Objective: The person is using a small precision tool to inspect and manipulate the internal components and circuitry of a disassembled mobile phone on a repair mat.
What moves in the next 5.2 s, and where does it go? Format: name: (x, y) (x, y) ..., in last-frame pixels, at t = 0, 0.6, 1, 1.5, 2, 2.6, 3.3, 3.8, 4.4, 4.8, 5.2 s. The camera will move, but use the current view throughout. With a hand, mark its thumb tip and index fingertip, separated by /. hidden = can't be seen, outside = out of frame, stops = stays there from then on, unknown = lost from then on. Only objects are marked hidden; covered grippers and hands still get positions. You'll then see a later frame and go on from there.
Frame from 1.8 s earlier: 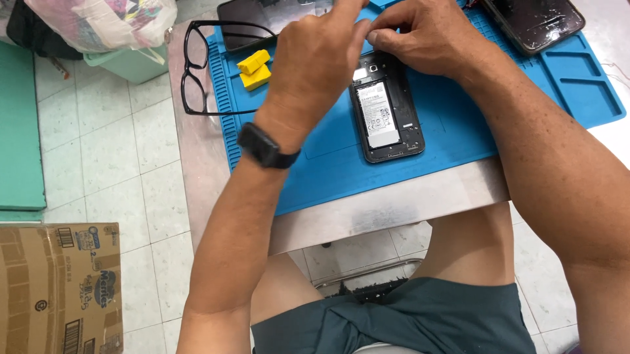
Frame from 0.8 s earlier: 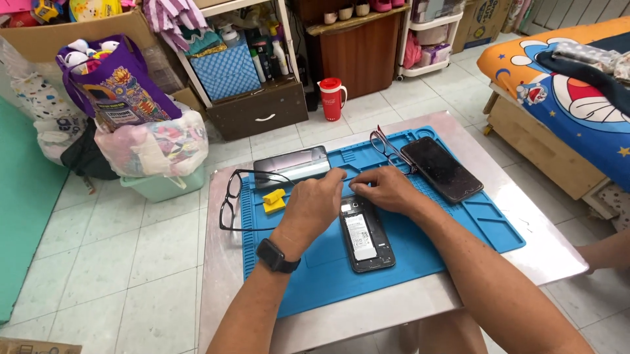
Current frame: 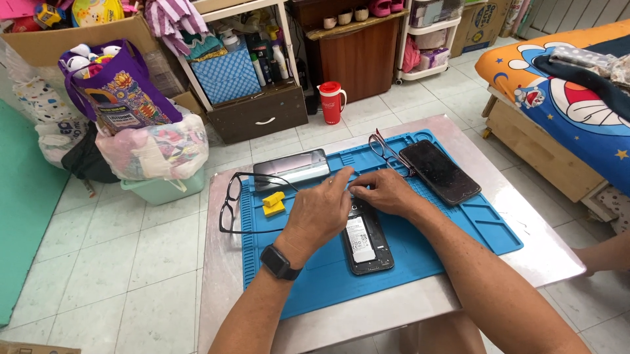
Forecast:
left hand: (347, 191)/(354, 173) (349, 190)/(343, 180) (343, 190)/(347, 180) (342, 192)/(346, 178) (344, 194)/(349, 179) (342, 189)/(348, 181) (339, 191)/(346, 182) (345, 195)/(349, 192) (347, 190)/(347, 185) (344, 195)/(352, 185) (341, 188)/(348, 177)

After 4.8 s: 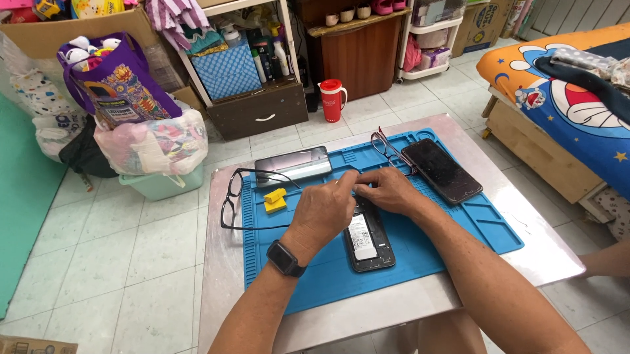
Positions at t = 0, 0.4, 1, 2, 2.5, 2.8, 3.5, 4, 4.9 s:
left hand: (346, 193)/(355, 183) (344, 186)/(351, 175) (345, 190)/(354, 177) (345, 189)/(351, 178) (342, 188)/(351, 172) (342, 187)/(347, 171) (347, 191)/(355, 163) (345, 197)/(356, 170) (341, 188)/(348, 170)

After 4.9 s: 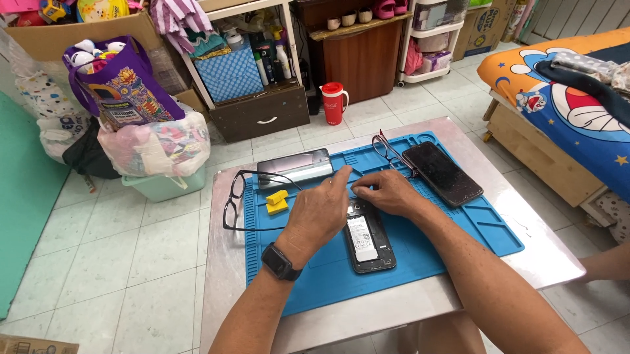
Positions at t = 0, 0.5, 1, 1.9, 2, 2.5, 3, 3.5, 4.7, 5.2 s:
left hand: (342, 190)/(349, 171) (346, 192)/(353, 187) (347, 195)/(355, 184) (347, 193)/(358, 180) (348, 195)/(361, 180) (353, 190)/(357, 184) (348, 193)/(351, 180) (343, 188)/(343, 187) (346, 193)/(353, 189) (348, 196)/(359, 182)

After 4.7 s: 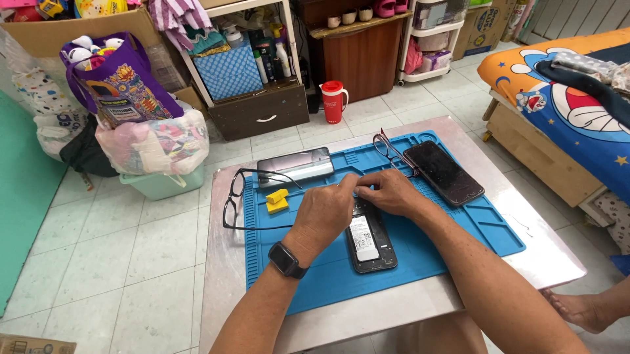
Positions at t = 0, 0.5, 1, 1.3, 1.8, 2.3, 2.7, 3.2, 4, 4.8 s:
left hand: (347, 192)/(355, 188) (350, 195)/(361, 181) (351, 189)/(350, 180) (342, 187)/(348, 173) (346, 189)/(350, 181) (349, 189)/(352, 177) stops

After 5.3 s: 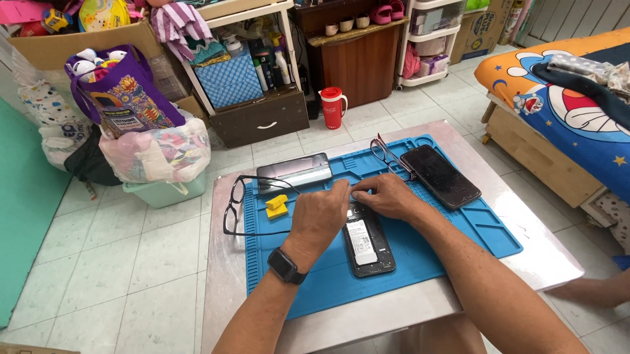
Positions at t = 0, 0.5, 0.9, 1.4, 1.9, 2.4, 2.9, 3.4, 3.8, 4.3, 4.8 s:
left hand: (347, 191)/(344, 191) (348, 196)/(352, 182) (347, 199)/(355, 185) (348, 200)/(357, 191) (346, 199)/(354, 196) (339, 197)/(349, 193) (342, 196)/(347, 185) (345, 196)/(348, 184) (350, 202)/(357, 197) (343, 197)/(352, 189) (345, 198)/(353, 190)

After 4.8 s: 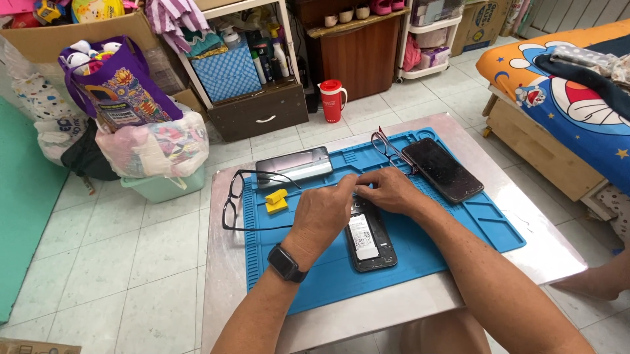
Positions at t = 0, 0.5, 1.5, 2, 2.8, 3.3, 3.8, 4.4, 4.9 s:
left hand: (345, 192)/(354, 184) (341, 190)/(348, 174) (346, 193)/(354, 184) (342, 193)/(351, 179) (348, 193)/(357, 184) (352, 190)/(358, 174) (339, 188)/(350, 172) (344, 180)/(349, 164) (342, 182)/(348, 165)

